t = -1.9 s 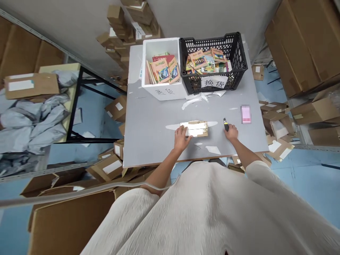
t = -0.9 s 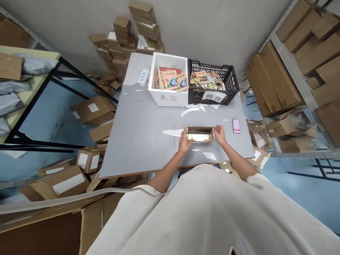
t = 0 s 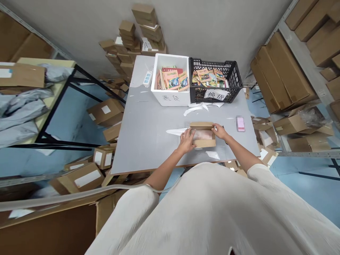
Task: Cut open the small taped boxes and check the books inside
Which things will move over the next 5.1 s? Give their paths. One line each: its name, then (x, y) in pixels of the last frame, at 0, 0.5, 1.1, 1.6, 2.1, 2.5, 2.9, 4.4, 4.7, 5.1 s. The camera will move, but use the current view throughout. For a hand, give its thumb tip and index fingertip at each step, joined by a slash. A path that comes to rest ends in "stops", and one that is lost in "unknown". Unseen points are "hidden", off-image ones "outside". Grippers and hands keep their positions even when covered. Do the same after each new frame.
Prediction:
small orange book: (203, 135) (203, 135) hidden hidden hidden hidden hidden (225, 127) (222, 131) (223, 132)
translucent white wrapping: (202, 135) (202, 135) hidden hidden hidden hidden hidden (225, 127) (222, 131) (223, 132)
right hand: (212, 129)/(211, 125) (208, 133)/(203, 132) (198, 139)/(198, 140) (200, 139)/(199, 140) (201, 139)/(199, 140) (202, 139)/(198, 140) (199, 139)/(197, 139) (228, 130)/(228, 132) (226, 136)/(225, 135) (213, 139)/(212, 134)

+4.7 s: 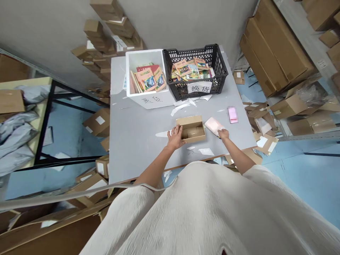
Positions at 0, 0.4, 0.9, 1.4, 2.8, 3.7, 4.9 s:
small cardboard box: (191, 130) (191, 132) (185, 128) (158, 124) (151, 122) stops
small orange book: (214, 126) (215, 126) (215, 126) (215, 126) (212, 126) (212, 129) (194, 132)
translucent white wrapping: (214, 126) (215, 126) (215, 126) (215, 126) (212, 126) (212, 130) (193, 135)
left hand: (186, 142)/(183, 126) (185, 140)/(184, 131) (178, 137)/(178, 129) (153, 134)/(152, 125) (193, 132)/(195, 125) (205, 139)/(205, 134) (187, 145)/(189, 139)
right hand: (218, 130)/(218, 130) (205, 136)/(203, 131) (201, 133)/(198, 129) (175, 130)/(172, 125) (213, 127)/(213, 123) (217, 129)/(216, 124) (194, 138)/(194, 135)

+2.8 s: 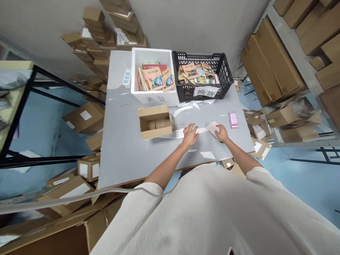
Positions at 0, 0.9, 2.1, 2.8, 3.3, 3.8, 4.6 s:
small orange book: (215, 130) (214, 133) (196, 135) (197, 134) (208, 132) (207, 132) (204, 133)
translucent white wrapping: (214, 130) (213, 134) (195, 138) (188, 139) (194, 140) (192, 141) (196, 140)
left hand: (197, 134)/(199, 127) (206, 142)/(207, 137) (189, 148)/(191, 142) (188, 151)/(190, 151) (194, 148)/(196, 145) (196, 151)/(198, 148) (198, 147)/(195, 139)
right hand: (215, 131)/(215, 126) (218, 133)/(217, 128) (196, 140)/(195, 138) (196, 141)/(196, 139) (214, 135)/(213, 132) (210, 138)/(209, 134) (208, 136)/(209, 134)

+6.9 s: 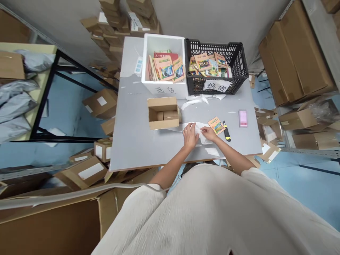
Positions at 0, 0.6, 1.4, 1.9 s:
translucent white wrapping: (201, 132) (192, 123) (170, 116) (165, 113)
left hand: (196, 134)/(196, 125) (189, 126)/(190, 124) (166, 119)/(168, 118) (164, 122)/(167, 116)
right hand: (201, 132)/(199, 131) (192, 124)/(192, 124) (174, 117)/(171, 115) (169, 114)/(167, 114)

